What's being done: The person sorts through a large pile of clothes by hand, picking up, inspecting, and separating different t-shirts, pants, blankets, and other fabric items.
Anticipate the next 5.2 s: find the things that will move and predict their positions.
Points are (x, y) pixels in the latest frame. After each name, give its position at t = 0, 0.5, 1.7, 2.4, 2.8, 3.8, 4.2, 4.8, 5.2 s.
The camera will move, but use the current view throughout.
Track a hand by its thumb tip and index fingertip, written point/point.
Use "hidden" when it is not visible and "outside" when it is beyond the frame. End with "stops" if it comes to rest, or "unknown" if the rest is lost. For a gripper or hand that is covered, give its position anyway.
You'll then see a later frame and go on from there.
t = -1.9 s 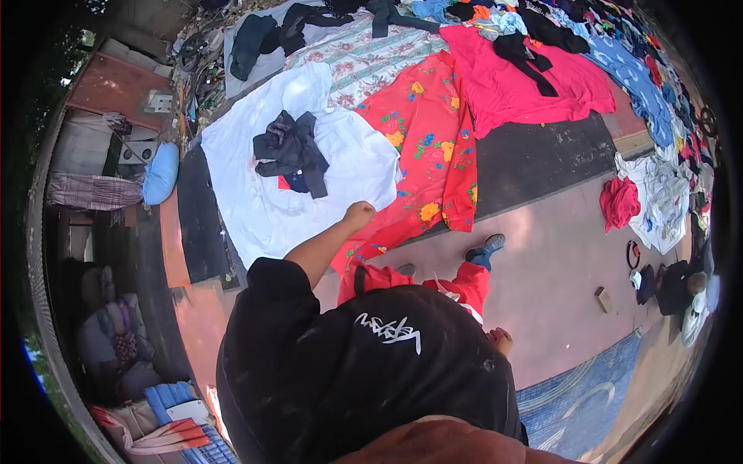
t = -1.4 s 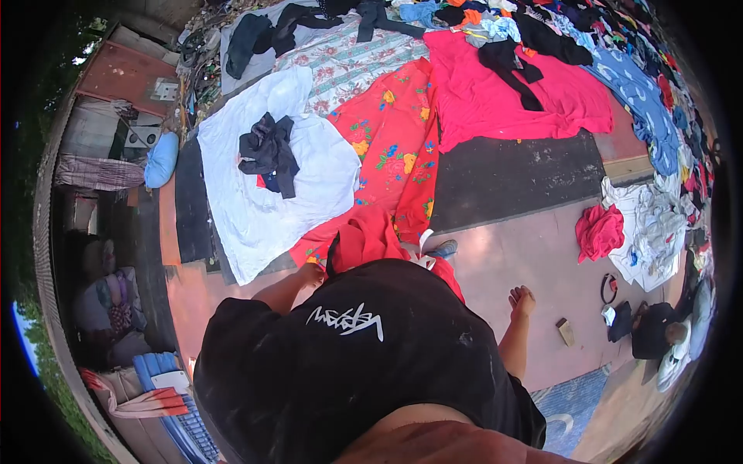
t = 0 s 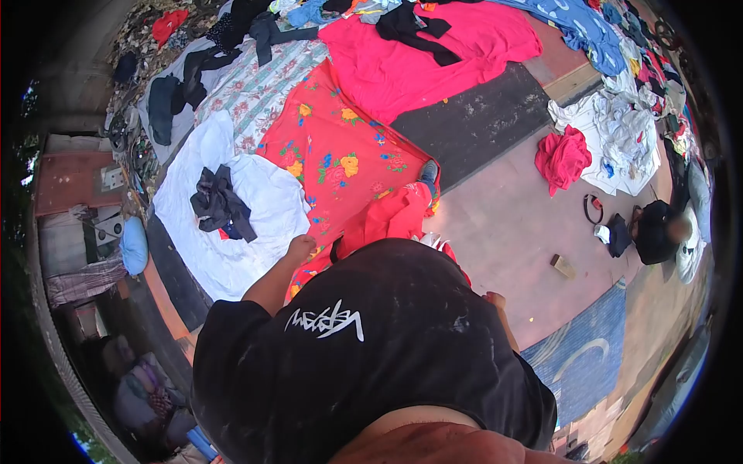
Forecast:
bright pink sheet: (418, 67) (418, 67) (418, 67) (418, 67) (418, 67) (418, 67) (418, 67) (418, 67) (484, 57)
left hand: (314, 245)/(316, 244) (328, 216)/(330, 217) (388, 97)/(388, 99) (452, 48)/(450, 51) (466, 44)/(465, 46) outside (542, 4)/(541, 6) (572, 46)/(572, 49) (551, 59)/(552, 63)
right hand: (485, 293)/(482, 292) (489, 258)/(488, 255) (542, 179)/(539, 181) (588, 145)/(585, 148) (570, 154)/(567, 155) (607, 62)/(605, 64) (611, 55)/(612, 57) (569, 44)/(569, 46) (536, 55)/(537, 57)

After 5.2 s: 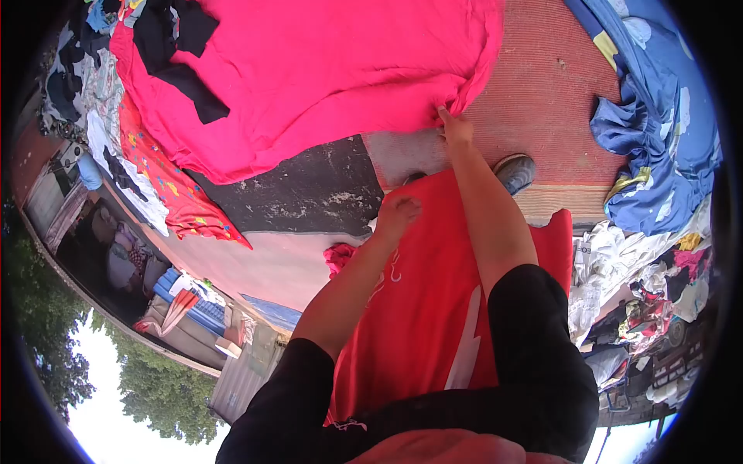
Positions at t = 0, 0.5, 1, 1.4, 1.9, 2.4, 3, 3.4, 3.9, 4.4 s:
bright pink sheet: (319, 58) (337, 78) (347, 79) (365, 93) (369, 88) (323, 69) stops
blue moon-and-cloud sheet: (662, 116) (662, 116) (662, 116) (662, 116) (672, 158) (665, 168) (610, 198) (605, 250) (555, 260) (562, 251)
left hand: (414, 201)/(416, 200) (373, 145)/(388, 134) (385, 219)/(385, 224) (485, 194)/(477, 182) (520, 240)/(517, 234) (615, 219)/(587, 201) (531, 263)/(505, 246) (553, 217)/(586, 186) (332, 160)/(329, 151) (320, 162)/(323, 163)
right hand: (442, 115)/(443, 118) (500, 174)/(493, 169) (568, 207)/(571, 203) (577, 132)/(585, 122) (592, 203)/(602, 193) (528, 404)/(530, 403) (465, 424)/(467, 424) (454, 434)/(457, 435) (456, 424)/(457, 423) (447, 416)/(447, 414)

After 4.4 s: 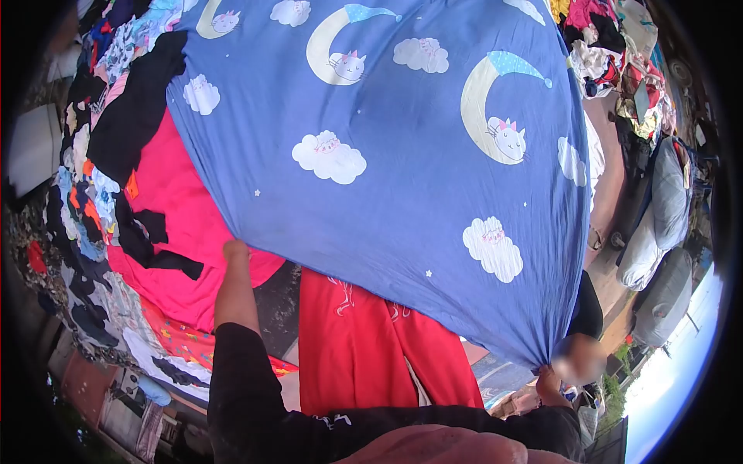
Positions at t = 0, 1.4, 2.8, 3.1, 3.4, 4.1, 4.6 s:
blue moon-and-cloud sheet: (395, 139) hidden outside stops
left hand: (239, 242)/(243, 243) (182, 374)/(184, 371) unknown
right hand: (543, 374)/(541, 372) (438, 375)/(438, 367) (643, 107)/(633, 107) (609, 106)/(602, 111) (649, 62)/(643, 73) (672, 167)/(668, 165) (667, 198)/(664, 198)

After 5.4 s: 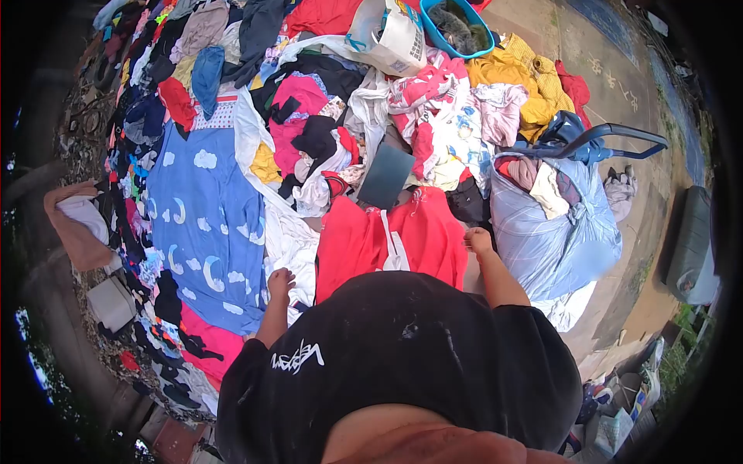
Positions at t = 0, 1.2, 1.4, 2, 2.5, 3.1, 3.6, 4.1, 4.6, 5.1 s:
small dark folding stool: (387, 176) (387, 176) (387, 176) (387, 176) (384, 184) (387, 204) (374, 198) (401, 233) hidden hidden
left hand: (287, 270)/(290, 270) (303, 286)/(306, 285) (298, 272)/(301, 270) (355, 209)/(355, 208) (394, 196)/(393, 193) (393, 218)/(388, 214) (413, 257)/(420, 261) (380, 239)/(387, 239) (353, 205)/(353, 201) (349, 202)/(344, 198)
right hand: (467, 233)/(465, 233) (432, 238)/(435, 238) (442, 204)/(445, 202) (401, 125)/(402, 125) (372, 185)/(375, 179) (375, 204)/(378, 199) (363, 197)/(366, 192) (395, 227)/(396, 227) (376, 203)/(375, 202) (359, 196)/(357, 193)

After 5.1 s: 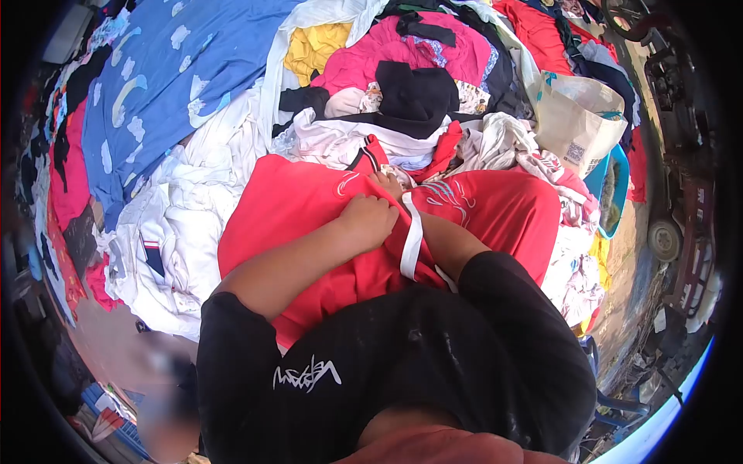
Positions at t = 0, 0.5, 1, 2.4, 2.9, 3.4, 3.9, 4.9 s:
red basketball jersey: (377, 157) (377, 157) (362, 174) (426, 134) (356, 130) (272, 104) outside hidden
left hand: (385, 231)/(383, 215) (364, 284)/(369, 278) (382, 274)/(379, 267) (319, 88)/(326, 93) (251, 74)/(255, 54) (261, 100)/(261, 70) (253, 82)/(239, 66) (262, 81)/(263, 72)
right hand: (374, 219)/(375, 211) (400, 179)/(399, 174) (377, 166)/(388, 164) (528, 67)/(526, 39) (465, 204)/(460, 181) (364, 145)/(367, 98) (402, 267)/(409, 264) (415, 122)/(419, 119)

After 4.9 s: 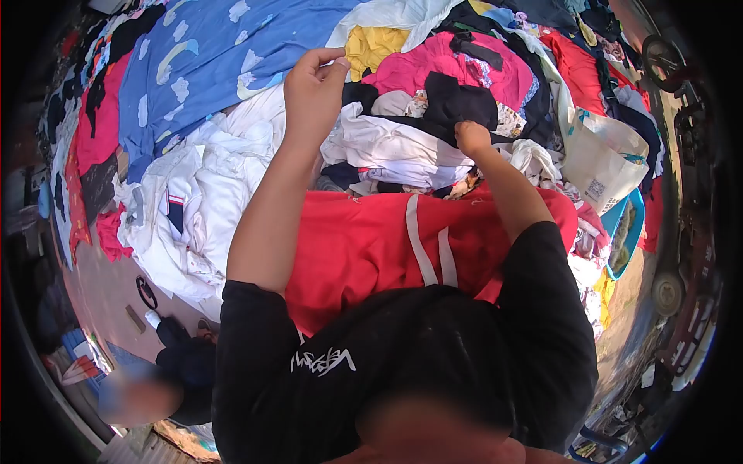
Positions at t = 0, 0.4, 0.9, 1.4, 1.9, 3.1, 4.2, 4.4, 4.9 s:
black garment: (457, 107) (443, 115) (455, 108) stops
white garment: (392, 146) (392, 146) (378, 148) (439, 96) (608, 329) (515, 125) (493, 149) (526, 159) (407, 237)
left hand: (342, 61)/(342, 55) (335, 62)/(336, 57) (327, 62)/(330, 59) (369, 79)/(361, 67) (453, 144)/(433, 80) (414, 55)/(408, 55) (448, 131)/(444, 117) (473, 139)/(475, 132) (441, 100)/(447, 90)
right hand: (456, 133)/(459, 131) (450, 106)/(451, 101) (424, 132)/(426, 128) unknown

